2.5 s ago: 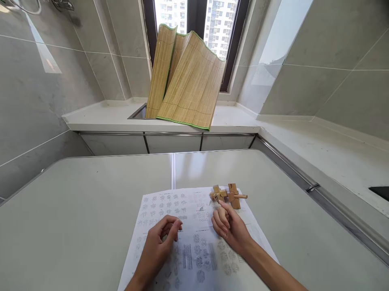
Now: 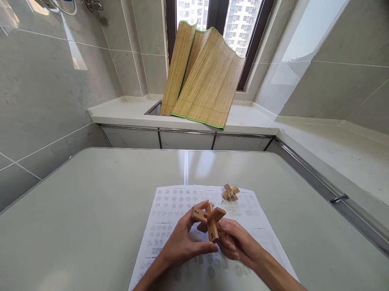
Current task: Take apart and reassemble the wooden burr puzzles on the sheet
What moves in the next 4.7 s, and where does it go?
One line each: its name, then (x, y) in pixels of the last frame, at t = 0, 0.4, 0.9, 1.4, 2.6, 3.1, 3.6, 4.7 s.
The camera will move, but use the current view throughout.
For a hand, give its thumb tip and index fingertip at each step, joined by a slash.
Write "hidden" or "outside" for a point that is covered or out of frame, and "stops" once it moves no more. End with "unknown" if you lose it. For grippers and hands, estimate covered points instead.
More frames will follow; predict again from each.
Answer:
flat notched wooden puzzle piece: (213, 217) (215, 213) (191, 197) (171, 199) (168, 199) stops
flat notched wooden puzzle piece: (211, 226) (209, 210) (216, 202) (210, 215) (209, 222) (209, 221) (211, 222) (197, 213)
flat slotted wooden puzzle piece: (202, 217) (210, 221) (218, 206) (214, 218) (220, 228) (221, 228) (224, 229) (213, 226)
left hand: (217, 250)/(208, 203) (209, 228)/(207, 218) (185, 199)/(185, 201) (169, 197)/(170, 199) (202, 213)/(205, 219) (201, 211)/(204, 216) (202, 211)/(204, 217) (194, 212)/(194, 214)
right hand: (220, 220)/(223, 238) (220, 221)/(218, 234) (224, 211)/(219, 220) (222, 217)/(212, 226) (222, 220)/(215, 216) (225, 218)/(216, 216) (225, 217)/(216, 215) (214, 218)/(214, 212)

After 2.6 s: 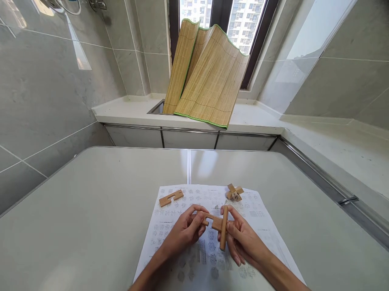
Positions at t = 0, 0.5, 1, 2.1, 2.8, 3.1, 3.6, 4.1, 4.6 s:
flat notched wooden puzzle piece: (171, 198) (171, 198) (171, 198) (171, 198) (171, 198) (171, 198) (171, 198) (168, 189) (169, 189)
flat notched wooden puzzle piece: (213, 221) (212, 221) (215, 222) (200, 213) (206, 215) (203, 215) (186, 202) (175, 194) (173, 195)
flat slotted wooden puzzle piece: (224, 228) (225, 228) (228, 230) (217, 226) (212, 223) (207, 225) (188, 211) (176, 201) (175, 202)
left hand: (206, 212)/(208, 218) (205, 210)/(207, 215) (205, 210)/(207, 216) (197, 212)/(197, 213) (207, 224)/(206, 219) (206, 226)/(208, 216) (189, 213)/(191, 201) (177, 203)/(174, 190) (178, 202)/(172, 200)
right hand: (226, 220)/(219, 216) (229, 218)/(220, 215) (229, 217)/(220, 214) (217, 217)/(217, 212) (215, 220)/(214, 213) (216, 221)/(210, 213) (215, 226)/(209, 215) (223, 213)/(219, 213) (232, 204)/(229, 207)

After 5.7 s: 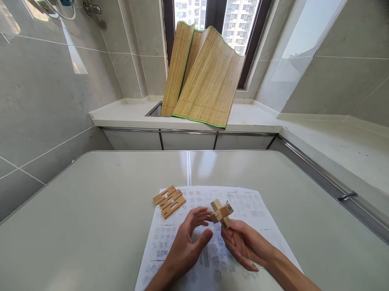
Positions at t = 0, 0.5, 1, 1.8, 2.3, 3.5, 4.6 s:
light wooden block burr puzzle: (221, 213) (215, 231) (216, 232) (210, 222) (210, 223) (210, 228) (201, 237)
left hand: (212, 231)/(210, 212) (218, 247)/(216, 225) (223, 254)/(211, 221) (214, 232)/(203, 213) (217, 237)/(210, 213) (209, 242)/(204, 221) (211, 253)/(208, 225)
right hand: (227, 218)/(230, 243) (220, 241)/(219, 257) (217, 236)/(212, 245) (215, 231)/(213, 224) (217, 232)/(212, 226) (221, 226)/(219, 223) (217, 252)/(207, 242)

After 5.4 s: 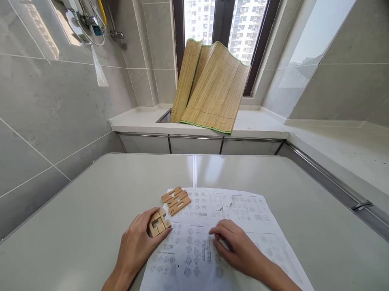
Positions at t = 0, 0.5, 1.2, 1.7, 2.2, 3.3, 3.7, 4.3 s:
flat notched wooden puzzle piece: (172, 194) (172, 194) (181, 193) (205, 208) (206, 205) (203, 204) stops
flat notched wooden puzzle piece: (177, 199) (177, 199) (184, 200) (212, 216) (212, 216) (221, 214) (219, 212) (218, 213)
flat slotted wooden puzzle piece: (180, 206) (180, 206) (188, 205) (218, 224) (221, 218) (234, 205) (233, 208) (232, 211)
left hand: (166, 226)/(159, 211) (170, 220)/(159, 204) (185, 212)/(178, 197) (206, 215)/(205, 206) (201, 210)/(203, 203) (211, 209)/(209, 227) (210, 208)/(207, 224) (210, 209)/(207, 223)
right hand: (217, 239)/(210, 238) (217, 238)/(210, 238) (219, 237)/(212, 238) (216, 235)/(220, 209) (220, 229)/(224, 205) (246, 214)/(235, 196) (242, 221)/(232, 196) (237, 226)/(232, 197)

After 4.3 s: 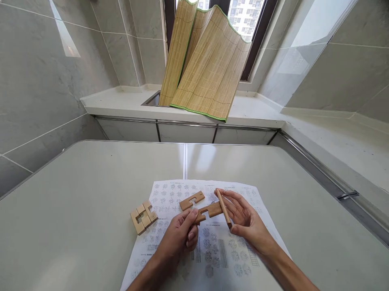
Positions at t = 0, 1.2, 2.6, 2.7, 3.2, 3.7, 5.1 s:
flat notched wooden puzzle piece: (209, 212) (209, 217) (211, 216) (211, 216) (208, 232) (207, 231) (182, 201)
flat slotted wooden puzzle piece: (224, 209) (218, 217) (213, 218) (213, 218) (216, 231) (215, 234) (181, 196)
left hand: (200, 209)/(196, 223) (201, 213)/(194, 229) (202, 213)/(197, 229) (201, 212)/(196, 228) (211, 225)/(205, 242) (214, 228)/(211, 244) (178, 199)/(185, 210)
right hand: (231, 229)/(225, 194) (222, 241)/(219, 202) (222, 237)/(215, 201) (225, 219)/(217, 205) (218, 220)/(216, 223) (216, 225)/(213, 226) (200, 209)/(198, 210)

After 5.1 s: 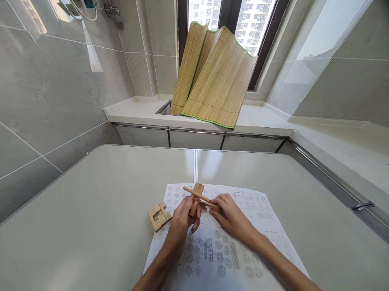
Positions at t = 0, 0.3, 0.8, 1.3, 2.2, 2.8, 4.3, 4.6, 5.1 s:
flat notched wooden puzzle piece: (210, 205) (229, 204) (235, 199) (232, 206) (223, 207) (219, 209) (261, 186) stops
flat notched wooden puzzle piece: (196, 200) (200, 202) (205, 205) (211, 208) (213, 217) (220, 218) (262, 192) stops
flat slotted wooden puzzle piece: (197, 195) (201, 196) (206, 200) (212, 203) (209, 204) (228, 212) (265, 188) stops
light wooden block burr puzzle: (159, 216) (159, 216) (159, 216) (159, 216) (159, 216) (159, 216) (165, 210) (168, 210) (219, 216)
left hand: (193, 197)/(200, 208) (198, 199)/(203, 207) (204, 204)/(210, 209) (209, 207)/(217, 218) (210, 210)/(218, 222) (219, 221)/(219, 236) (173, 216)/(166, 199) (177, 215)/(169, 197) (227, 230)/(224, 202)
right hand: (212, 210)/(210, 211) (229, 203)/(225, 202) (238, 198)/(232, 207) (236, 204)/(223, 204) (233, 209)/(222, 207) (228, 211)/(223, 215) (263, 186)/(260, 194) (253, 191)/(251, 199) (231, 205)/(232, 213)

